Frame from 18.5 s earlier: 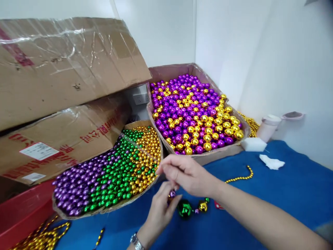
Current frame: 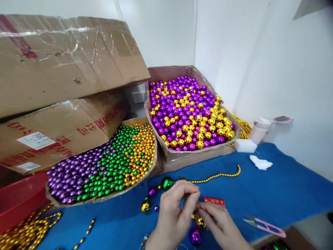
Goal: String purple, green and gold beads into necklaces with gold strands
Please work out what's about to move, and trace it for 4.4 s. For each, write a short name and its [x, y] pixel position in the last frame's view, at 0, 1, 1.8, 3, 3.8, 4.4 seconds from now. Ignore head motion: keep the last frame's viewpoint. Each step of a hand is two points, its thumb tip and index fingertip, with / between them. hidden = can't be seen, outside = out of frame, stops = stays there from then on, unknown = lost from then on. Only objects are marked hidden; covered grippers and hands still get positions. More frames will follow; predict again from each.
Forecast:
thin metal needle: hidden [164, 204] [162, 221] [166, 222] [168, 225] [166, 225]
left hand: [197, 194]/[203, 197] [155, 216]/[163, 208] [162, 226]/[166, 226] [164, 232]/[169, 227] stops
right hand: [200, 210]/[192, 212] [186, 229]/[180, 226] [176, 224]/[174, 232] [176, 221]/[174, 229] [176, 223]/[171, 222] [178, 222]/[173, 221]

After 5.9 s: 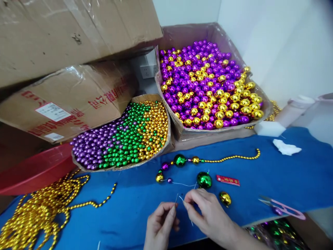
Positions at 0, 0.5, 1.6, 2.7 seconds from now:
right hand: [188, 204]/[188, 209] [188, 203]/[188, 208] [187, 200]/[187, 207] [185, 201]/[181, 194]

